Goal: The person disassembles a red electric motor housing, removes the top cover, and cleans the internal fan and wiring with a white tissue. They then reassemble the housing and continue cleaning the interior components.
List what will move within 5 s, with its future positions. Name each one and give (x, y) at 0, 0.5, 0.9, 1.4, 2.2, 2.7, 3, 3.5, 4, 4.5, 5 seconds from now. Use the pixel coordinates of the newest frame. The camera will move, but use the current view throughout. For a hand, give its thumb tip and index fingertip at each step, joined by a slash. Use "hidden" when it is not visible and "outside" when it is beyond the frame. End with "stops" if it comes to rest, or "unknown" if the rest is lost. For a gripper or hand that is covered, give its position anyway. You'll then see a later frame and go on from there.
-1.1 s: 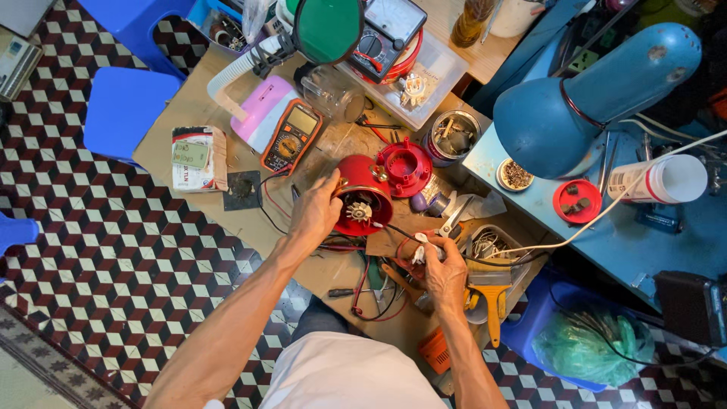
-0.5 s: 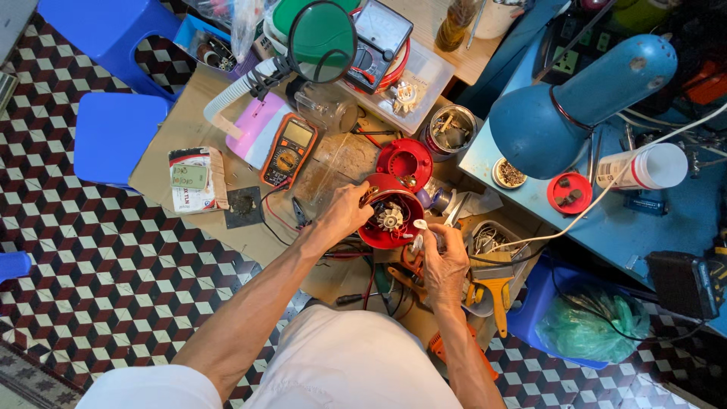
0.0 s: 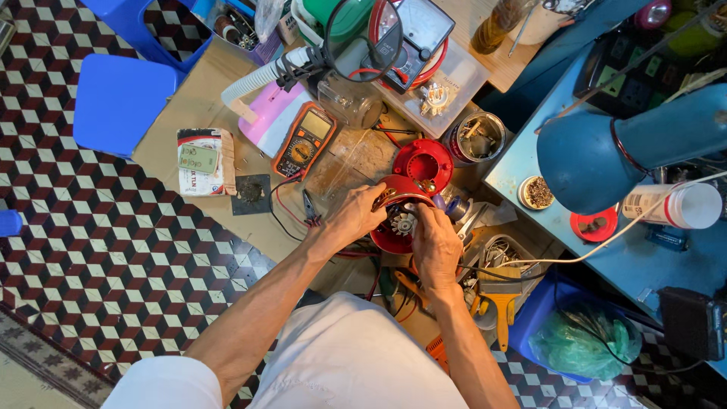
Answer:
red electric motor housing: (401, 215) (405, 214) (409, 214) (400, 212) (394, 209) stops
left hand: (385, 208)/(384, 180) (389, 204)/(390, 194) (393, 202)/(390, 192) (384, 199)/(385, 192) (381, 197)/(383, 174) (379, 192)/(381, 174) (373, 196)/(370, 164) (385, 227)/(391, 191) (385, 229)/(393, 195) (375, 253)/(398, 196) (381, 250)/(394, 200)
right hand: (421, 217)/(420, 203) (426, 219)/(418, 204) (416, 227)/(421, 207) (403, 225)/(412, 202) (399, 222)/(409, 190) (394, 220)/(407, 196) (394, 216)/(409, 193) (393, 218)/(407, 195) (403, 211)/(409, 192) (405, 219)/(411, 200) (406, 236)/(420, 213)

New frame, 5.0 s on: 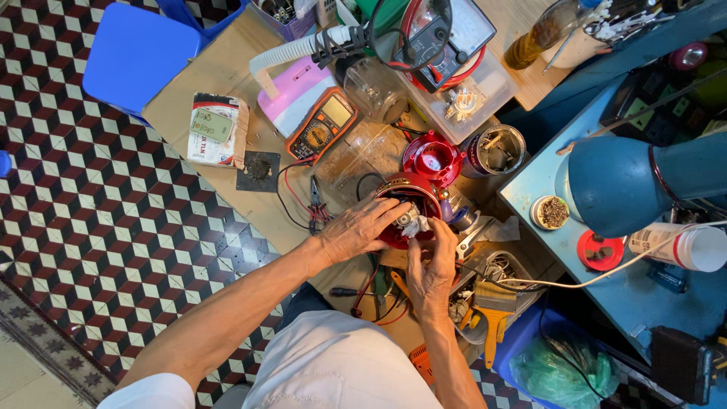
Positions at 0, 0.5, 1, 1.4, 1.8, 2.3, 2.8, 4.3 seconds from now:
left hand: (384, 251)/(407, 202) (385, 253)/(405, 204) (381, 250)/(400, 203) (382, 249)/(399, 201) (384, 246)/(409, 197) (385, 245)/(392, 198) (383, 248)/(382, 207) (384, 246)/(392, 195)
right hand: (413, 241)/(432, 219) (410, 239)/(413, 214) (407, 238)/(408, 211) (403, 232)/(405, 210) (403, 223)/(399, 211) (413, 221)/(401, 211) stops

